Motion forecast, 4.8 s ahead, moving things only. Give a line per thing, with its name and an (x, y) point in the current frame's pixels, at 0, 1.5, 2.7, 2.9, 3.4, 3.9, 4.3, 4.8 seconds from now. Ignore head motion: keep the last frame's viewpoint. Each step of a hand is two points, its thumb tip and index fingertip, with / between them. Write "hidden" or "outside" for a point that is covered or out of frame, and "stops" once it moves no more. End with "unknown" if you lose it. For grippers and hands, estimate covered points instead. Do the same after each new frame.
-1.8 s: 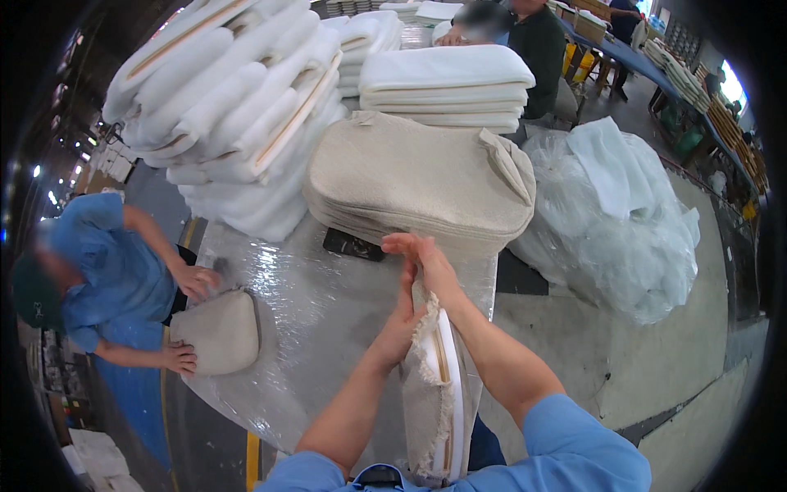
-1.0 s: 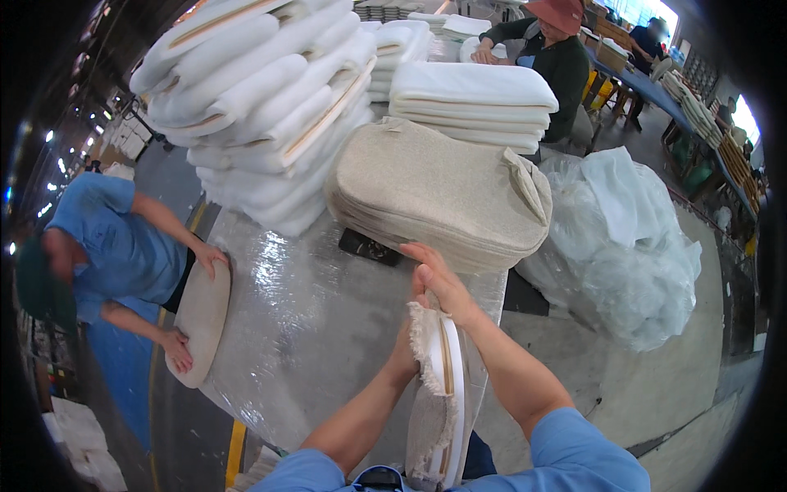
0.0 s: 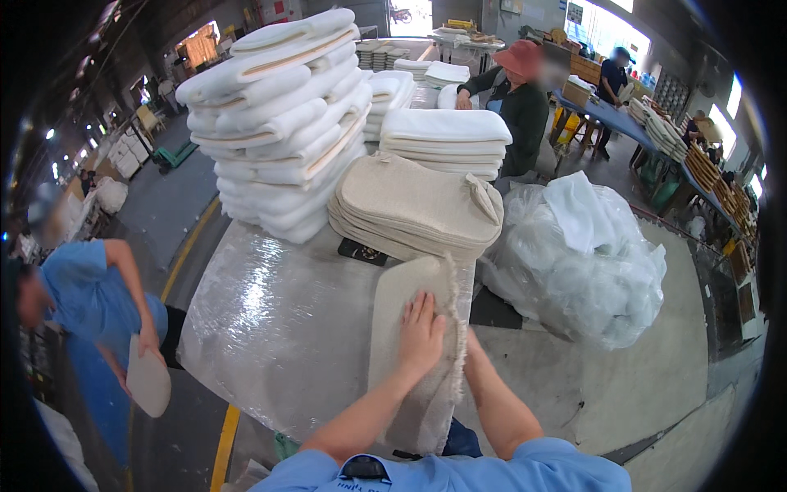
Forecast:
beige fabric-covered cushion: (416, 351) (427, 352) (374, 364) (398, 353) (390, 456) outside outside outside
left hand: (442, 319)/(427, 293) (453, 409)/(457, 383) (315, 457)/(322, 446) (334, 430)/(342, 415) outside outside outside outside
right hand: (443, 312)/(436, 309) (423, 333)/(451, 305) (412, 272)/(402, 283) (431, 259)/(412, 267) (382, 358)/(364, 350) outside unknown

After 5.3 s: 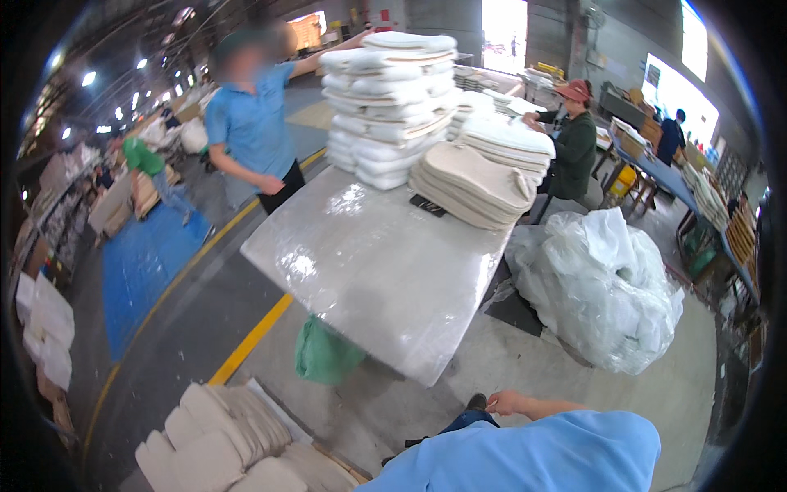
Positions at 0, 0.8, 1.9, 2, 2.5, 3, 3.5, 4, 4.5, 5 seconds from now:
white foam-padded panel: (507, 135) (507, 135) (507, 123) (508, 124) (509, 135) (409, 304) (390, 334) (389, 337) (395, 330) (405, 307)
left hand: (314, 463)/(309, 465) (362, 324)/(349, 324) (429, 260)/(423, 262) (431, 254)/(425, 255) (400, 206)/(395, 207) (321, 315)/(325, 324) (313, 327)/(321, 335) (303, 321)/(302, 333) (314, 318)/(319, 328) (319, 315)/(333, 321)
right hand: (483, 410)/(486, 404) (544, 217)/(541, 219) (540, 124)/(537, 132) (541, 128)/(538, 134) (567, 154)/(561, 154) (473, 275)/(463, 276) (485, 233)/(484, 234) (525, 179)/(527, 183) (509, 154)/(511, 155) (455, 258)/(462, 269)

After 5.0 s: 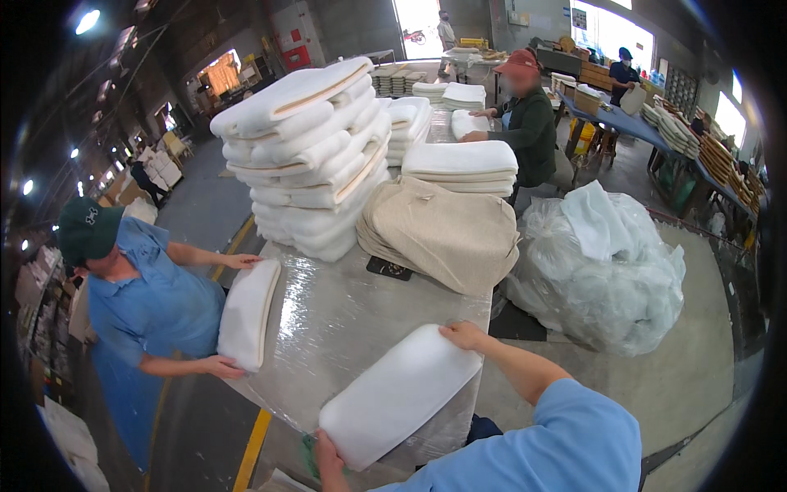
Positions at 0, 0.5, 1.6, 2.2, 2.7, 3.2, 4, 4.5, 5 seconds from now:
white foam-padded panel: (400, 395) (391, 404) (422, 423) (411, 440) stops
beige fabric cover: (440, 231) (440, 231) (453, 226) (446, 217) (409, 346) (413, 346) (457, 366) (419, 350) (496, 276)
left hand: (314, 426)/(331, 423) (285, 438)/(301, 427) (400, 449)/(404, 428) (421, 463)/(419, 441) (374, 373)/(371, 361) (356, 364)/(348, 358) (413, 409)/(420, 390) (357, 393)/(378, 359) (402, 469)/(409, 438)
right hand: (439, 326)/(448, 329) (484, 336)/(466, 348) (421, 264)/(423, 242) (433, 225)/(432, 220) (453, 306)/(447, 311) (455, 336)/(449, 326) (472, 325)/(477, 323) (457, 314)/(452, 303) (546, 247)/(542, 239)

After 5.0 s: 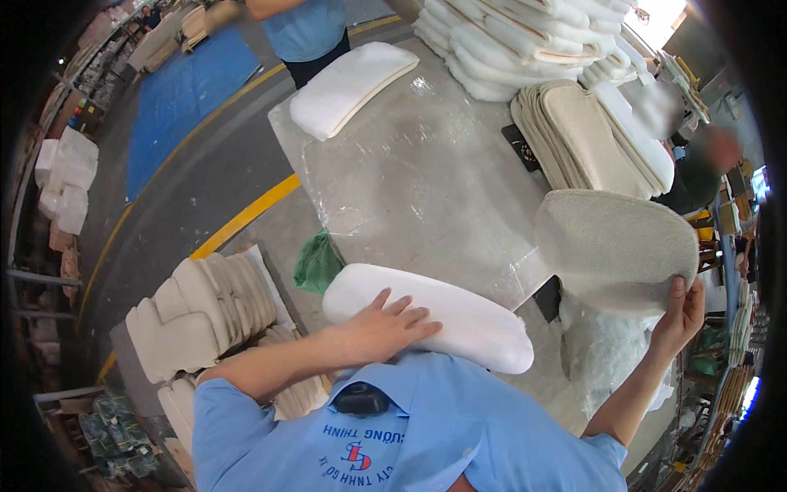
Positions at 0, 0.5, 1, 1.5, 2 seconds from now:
beige fabric cover: (617, 250) (599, 267) (591, 296) (621, 295) (624, 284)
left hand: (405, 337)/(441, 314) (409, 335)/(435, 316) (534, 250)/(543, 238) (564, 244)/(558, 245) (577, 277)/(596, 271)
right hand: (677, 279)/(678, 270) (654, 260)/(654, 255) (667, 291)/(665, 283) (660, 331)/(661, 327) (648, 314)/(656, 312)

